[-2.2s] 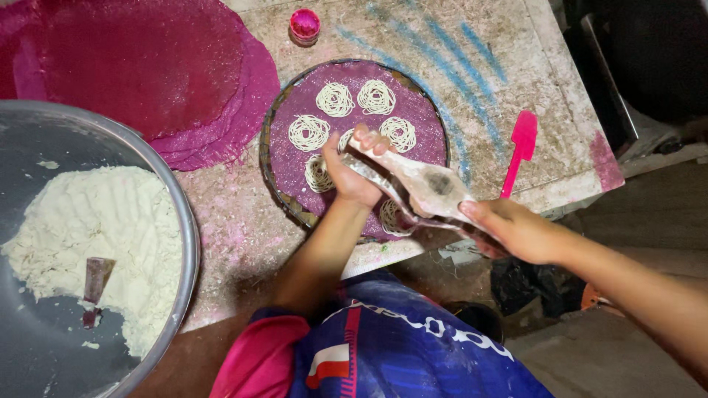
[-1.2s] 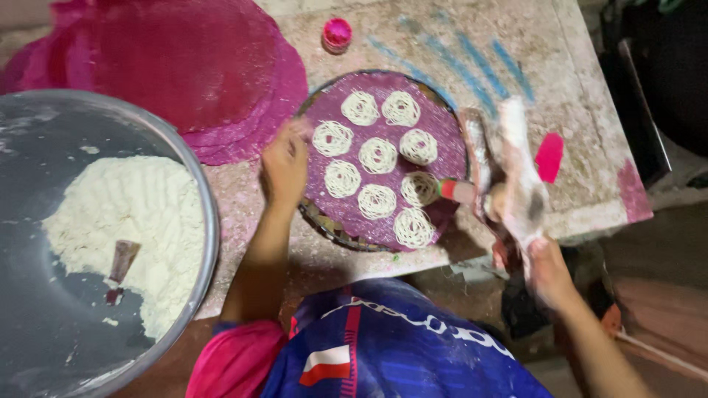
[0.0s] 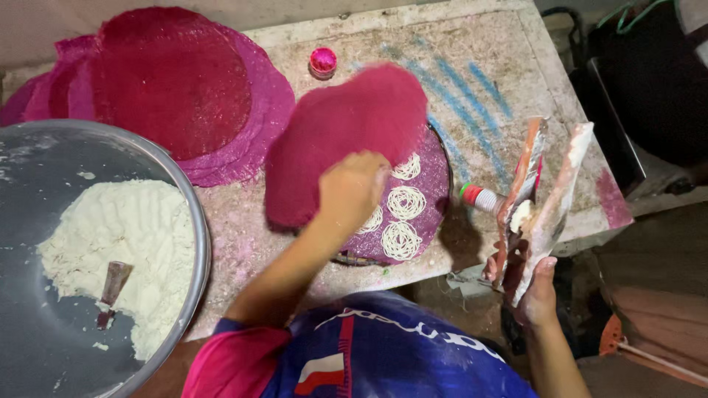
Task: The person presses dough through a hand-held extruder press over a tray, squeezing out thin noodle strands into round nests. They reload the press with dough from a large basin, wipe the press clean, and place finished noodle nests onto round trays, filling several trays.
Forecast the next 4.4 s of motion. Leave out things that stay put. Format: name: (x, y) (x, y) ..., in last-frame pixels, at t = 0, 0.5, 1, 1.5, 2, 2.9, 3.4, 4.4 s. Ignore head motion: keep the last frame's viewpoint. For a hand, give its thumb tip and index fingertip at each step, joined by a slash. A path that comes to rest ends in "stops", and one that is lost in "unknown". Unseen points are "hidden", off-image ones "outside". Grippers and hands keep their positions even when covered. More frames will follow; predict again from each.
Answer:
wooden hand-held noodle press: (533, 219) (507, 205) (352, 188) (343, 185) (359, 171) (308, 161) (311, 158) (298, 142)
round dark pink mesh sheet: (337, 138) (359, 176) stops
left hand: (387, 171)/(385, 170) (418, 217)/(416, 199) (235, 146)/(269, 157) (235, 146)/(266, 158) (282, 150)/(317, 153) (196, 133)/(231, 147) (207, 135)/(235, 146) (291, 186)/(264, 159)
right hand: (560, 261)/(502, 243) (537, 245)/(483, 238) (388, 199)/(405, 221) (375, 192)/(394, 213) (386, 186)/(390, 188) (339, 165)/(353, 168) (336, 160)/(362, 175) (344, 170)/(340, 153)

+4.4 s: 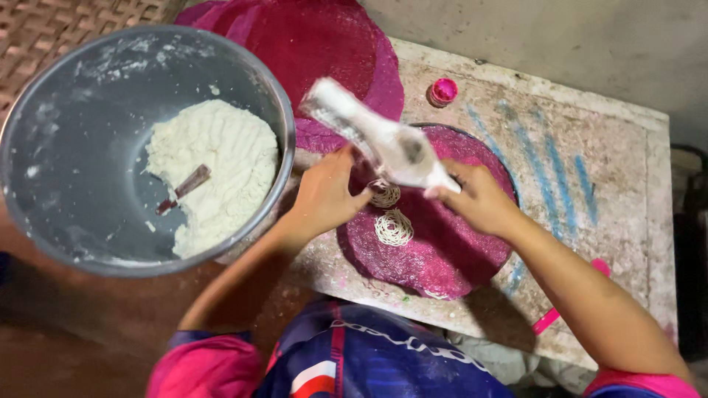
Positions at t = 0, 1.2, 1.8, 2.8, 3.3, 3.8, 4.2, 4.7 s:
wooden hand-held noodle press: (400, 153) (148, 190) (67, 151) (90, 171) (37, 167) (32, 172) (50, 173) (111, 189)
brown dough spatula: (185, 188) hidden (188, 180) (153, 176) (216, 204) (281, 227) (285, 231) hidden
left hand: (375, 186)/(365, 153) (135, 226)/(165, 217) (95, 168)/(65, 126) (116, 181)/(82, 139) (65, 170)/(6, 130) (58, 169)/(14, 131) (78, 177)/(29, 134) (137, 206)/(131, 163)
right hand: (429, 196)/(429, 179) (195, 149)/(172, 135) (110, 162)/(102, 152) (89, 192)/(27, 150) (207, 188)/(200, 178) (255, 227)/(249, 224) (215, 228)/(217, 227) (132, 204)/(122, 195)

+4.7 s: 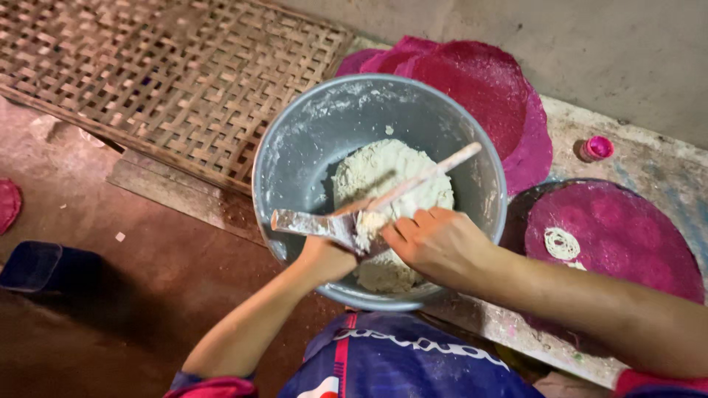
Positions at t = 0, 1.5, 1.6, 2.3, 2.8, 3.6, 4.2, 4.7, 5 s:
wooden hand-held noodle press: (360, 221) (327, 148) (341, 155) (356, 208) (351, 200) (343, 189) (315, 158) (320, 128) (550, 262)
brown dough spatula: hidden (399, 199) (402, 187) (385, 229) (376, 222) (373, 201) (385, 197) (357, 238) (357, 238)
left hand: (385, 239)/(378, 198) (345, 164)/(328, 122) (354, 170)/(340, 134) (375, 229)/(380, 189) (368, 226)/(376, 184) (357, 202)/(358, 150) (337, 176)/(317, 118) (331, 172)/(338, 145) (491, 289)/(498, 255)
right hand: (406, 240)/(396, 230) (413, 216)/(398, 195) (413, 206)/(403, 185) (411, 241)/(401, 234) (416, 230)/(414, 222) (417, 218)/(400, 197) (400, 219)/(388, 191) (401, 234)/(398, 191) (649, 282)/(641, 178)

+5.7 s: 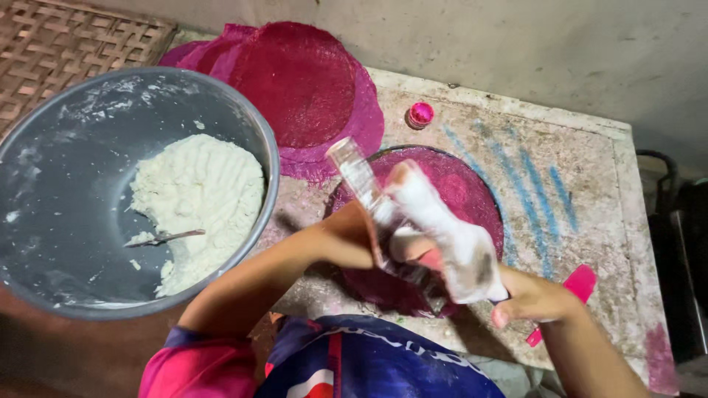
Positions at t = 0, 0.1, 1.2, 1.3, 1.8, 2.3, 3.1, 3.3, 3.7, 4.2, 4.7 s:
wooden hand-held noodle press: (440, 252) (463, 245) (413, 243) (421, 248) (428, 229) (422, 223) (453, 216) (442, 226) (432, 186) (423, 176) (435, 177)
left hand: (403, 276)/(420, 251) (401, 255)/(430, 227) (326, 171)/(388, 136) (329, 178)/(395, 140) (351, 152)/(370, 140) (355, 148)/(369, 144) (375, 214)/(379, 194) (345, 153)/(382, 158) (356, 105)/(372, 110) (354, 100)/(367, 109) (369, 113)/(399, 120)
right hand: (476, 325)/(440, 257) (491, 328)/(456, 263) (475, 287)/(419, 295) (490, 296)/(435, 297) (478, 267)/(466, 275) (462, 252)/(449, 288) (478, 241)/(458, 253) (484, 260)/(460, 282) (466, 208)/(455, 246) (455, 194)/(453, 230) (462, 190)/(458, 212)

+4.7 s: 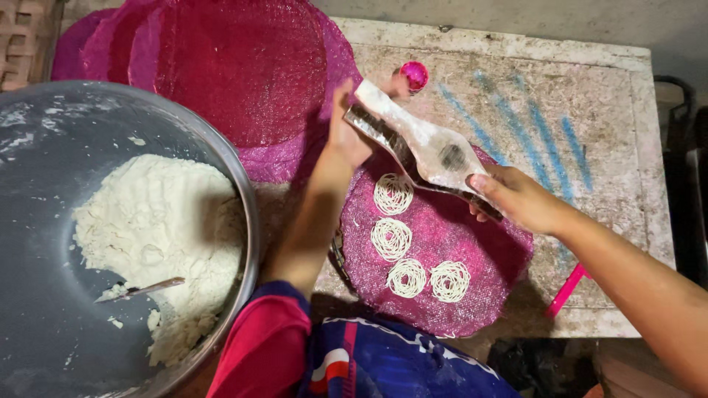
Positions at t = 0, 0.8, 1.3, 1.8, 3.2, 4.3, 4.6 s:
wooden hand-held noodle press: (440, 160) (474, 169) (476, 141) (476, 127) (518, 147) (530, 150) (481, 192)
left hand: (349, 86)/(388, 90) (372, 77)/(427, 77) (385, 57)/(410, 73) (389, 46)/(418, 55) (446, 67)/(459, 86) (454, 113)/(459, 114) (400, 102)/(426, 124)
right hand: (475, 177)/(470, 196) (513, 181)/(488, 215) (502, 160)/(500, 195) (507, 147)/(509, 177) (546, 168)/(547, 201) (550, 177)/(545, 201) (515, 208)/(504, 240)

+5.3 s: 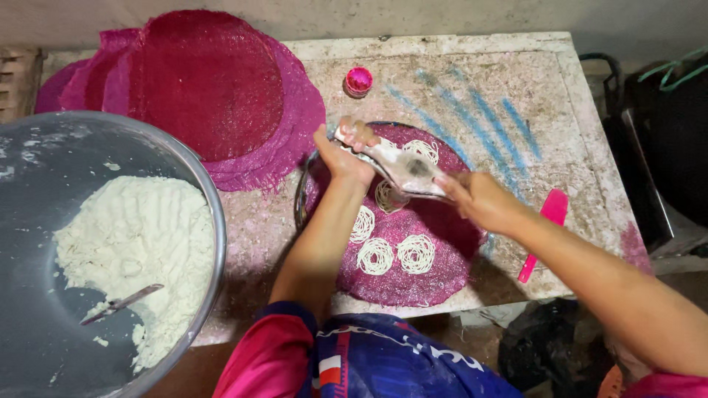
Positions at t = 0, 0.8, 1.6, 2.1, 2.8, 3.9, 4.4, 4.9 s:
wooden hand-held noodle press: (409, 171) (430, 139) outside (71, 324) outside outside outside outside
brown dough spatula: (122, 304) (122, 304) (122, 304) hidden hidden outside outside outside
left hand: (323, 120)/(342, 134) (382, 157)/(379, 137) outside (53, 374)/(98, 339) outside outside (10, 331)/outside (19, 329)/outside
right hand: (439, 178)/(445, 184) (455, 159)/(462, 175) outside/(269, 357) (136, 227)/(91, 237) (88, 301)/(80, 289) (37, 330)/(33, 321) (58, 312)/(23, 304) outside

